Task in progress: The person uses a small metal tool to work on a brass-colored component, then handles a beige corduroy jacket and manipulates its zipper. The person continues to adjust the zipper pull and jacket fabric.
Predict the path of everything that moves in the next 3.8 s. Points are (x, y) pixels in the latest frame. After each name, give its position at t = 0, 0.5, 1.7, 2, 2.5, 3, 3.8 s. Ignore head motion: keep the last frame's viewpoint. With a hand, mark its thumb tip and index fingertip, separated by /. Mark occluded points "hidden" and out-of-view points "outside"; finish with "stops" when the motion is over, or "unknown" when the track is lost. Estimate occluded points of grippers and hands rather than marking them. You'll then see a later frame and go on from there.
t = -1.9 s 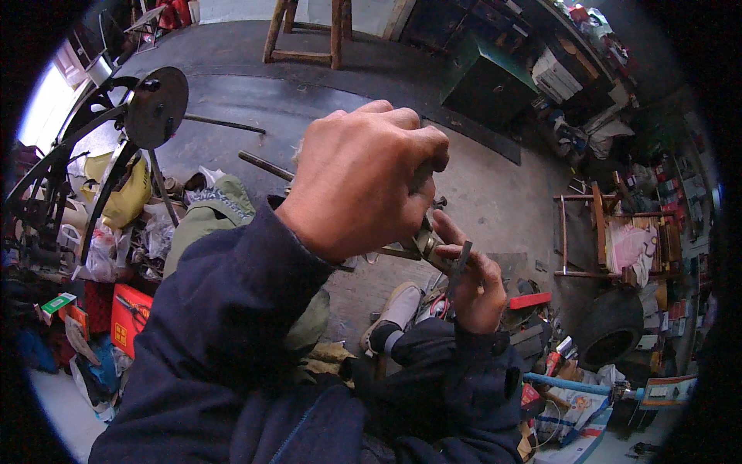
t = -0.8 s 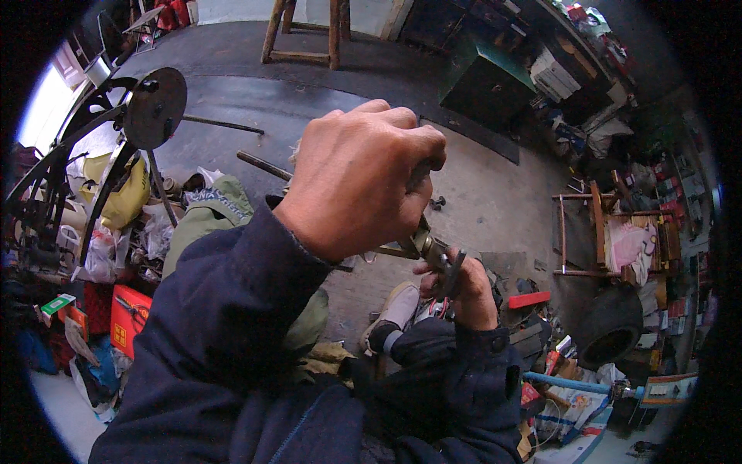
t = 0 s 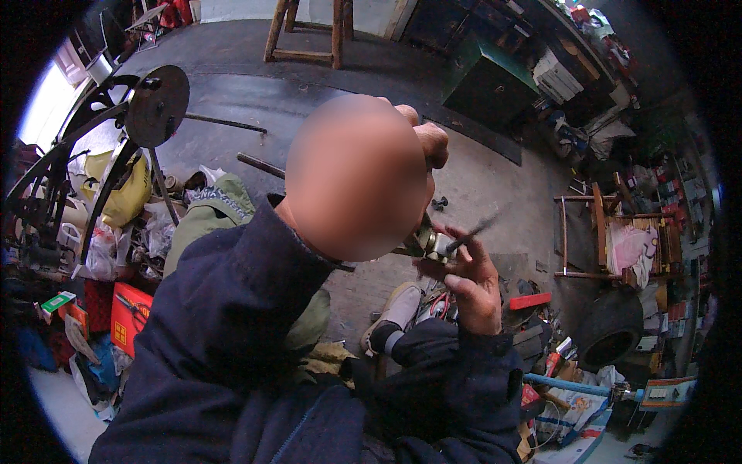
small T-headed pointed metal tool: (460, 241) (452, 276) (444, 254) (465, 253) (455, 270) (447, 241) (456, 239)
right hand: (449, 278)/(445, 223) (450, 260)/(443, 226) (436, 267)/(440, 228) (455, 266)/(441, 232) (456, 257)/(437, 245) (437, 262)/(452, 226) (443, 279)/(447, 223)

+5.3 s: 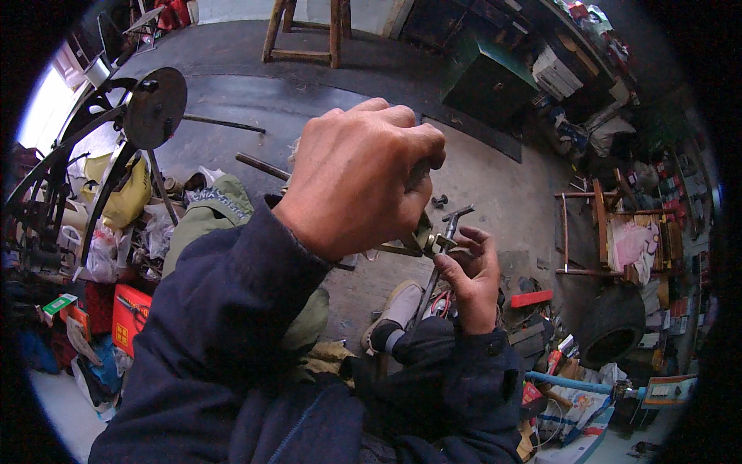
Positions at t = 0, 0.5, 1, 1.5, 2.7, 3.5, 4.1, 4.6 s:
small T-headed pointed metal tool: (439, 261) (442, 255) (452, 244) (457, 268) (447, 234) (453, 237) (462, 268) (445, 290)
right hand: (436, 258)/(456, 226) (430, 272)/(431, 230) (446, 279)/(440, 227) (465, 255)/(435, 246) (431, 268)/(421, 246) (444, 263)/(450, 220) (461, 269)/(436, 242) (444, 269)/(454, 218)

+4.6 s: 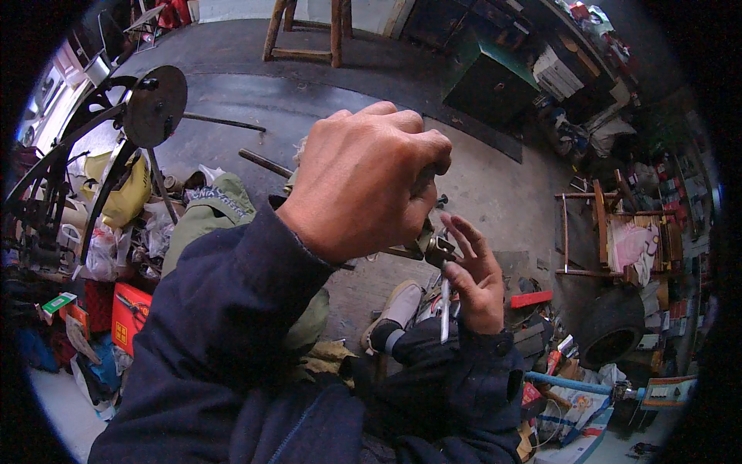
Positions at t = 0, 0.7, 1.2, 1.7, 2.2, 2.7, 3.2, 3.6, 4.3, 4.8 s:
small T-headed pointed metal tool: (445, 290) (437, 278) (441, 257) (458, 263) (457, 272) (449, 237) (451, 234) (459, 237) (463, 274) (443, 282)
right hand: (444, 269)/(454, 218) (437, 261)/(430, 251) (427, 275)/(439, 228) (461, 269)/(437, 231) (464, 254)/(434, 251) (435, 272)/(461, 215) (434, 270)/(436, 232) (435, 274)/(451, 220) (459, 261)/(438, 257) (445, 259)/(464, 223)

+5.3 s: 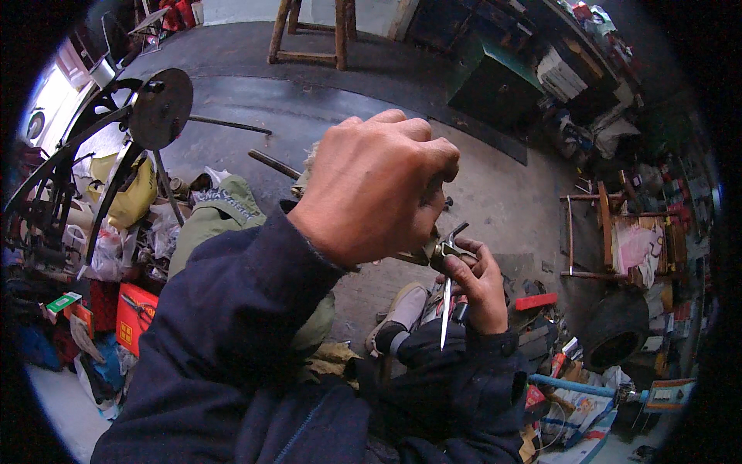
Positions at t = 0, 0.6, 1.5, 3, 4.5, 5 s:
brass-colored metal shoe stretcher with cloth-wrapped head: (428, 247) (425, 246) (428, 248) (427, 246) (385, 227) (396, 233)
small T-headed pointed metal tool: (448, 284) (448, 262) (459, 280) (461, 288) (456, 261) (457, 264)
left hand: (419, 186)/(437, 173) (416, 180)/(432, 169) (419, 185)/(435, 171) (418, 184)/(436, 172) (432, 198)/(432, 177) (431, 199)/(435, 178)
right hand: (447, 258)/(453, 241) (428, 275)/(450, 231) (467, 256)/(452, 249) (460, 273)/(450, 235) (462, 259)/(444, 250) (458, 254)/(436, 257)

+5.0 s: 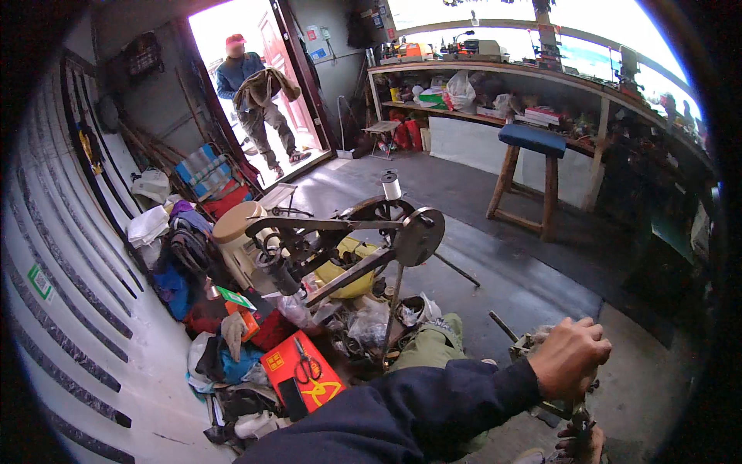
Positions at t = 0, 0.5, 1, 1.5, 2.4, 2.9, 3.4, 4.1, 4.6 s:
brass-colored metal shoe stretcher with cloth-wrapped head: (551, 397) (553, 404) (556, 402) (568, 366) (619, 364) (620, 403) (594, 421) (591, 418) (599, 411)
small T-headed pointed metal tool: (579, 434) (595, 411) (577, 416) (598, 422) (640, 429) (590, 438) (560, 457) (562, 454) (572, 443)
left hand: (585, 373)/(593, 359) (585, 373)/(593, 359) (594, 374)/(596, 356) (606, 359)/(609, 331) (507, 364)/(529, 335) (510, 408)/(535, 386) (503, 418)/(531, 394) (504, 413)/(529, 391) (525, 385)/(538, 360)
right hand: (583, 425)/(566, 426) (572, 431)/(582, 410) (577, 415)/(595, 396) (548, 386)/(605, 338) (619, 361)/(654, 344) (626, 391)/(649, 394) (601, 414)/(617, 426) (611, 409)/(621, 426) (630, 359)/(638, 346)

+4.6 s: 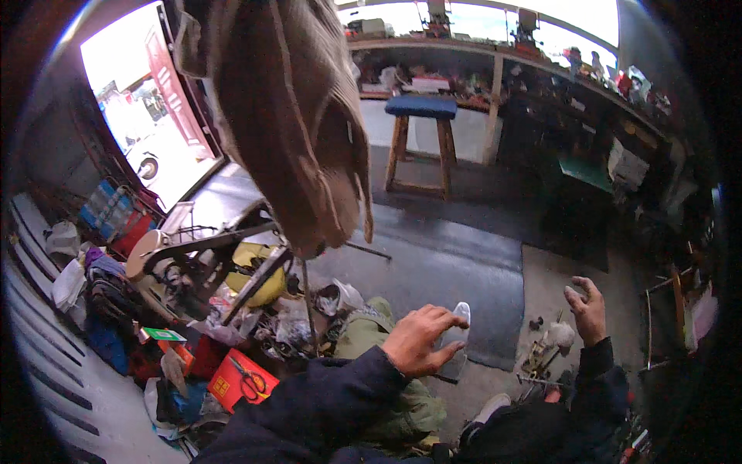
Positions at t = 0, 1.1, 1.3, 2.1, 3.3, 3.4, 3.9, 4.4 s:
beige corduroy zip jacket: (290, 116) (325, 133) (295, 161) (428, 432) (413, 426) (414, 427) (399, 431) (410, 432)
left hand: (457, 347)/(463, 321) (239, 74)/(246, 30) unknown
right hand: (567, 294)/(572, 279) (530, 302)/(535, 270) (535, 316)/(521, 281) (581, 425)/(561, 411) (559, 445)/(572, 431) (555, 437)/(569, 415) (508, 434)/(513, 422) (520, 445)/(527, 440)

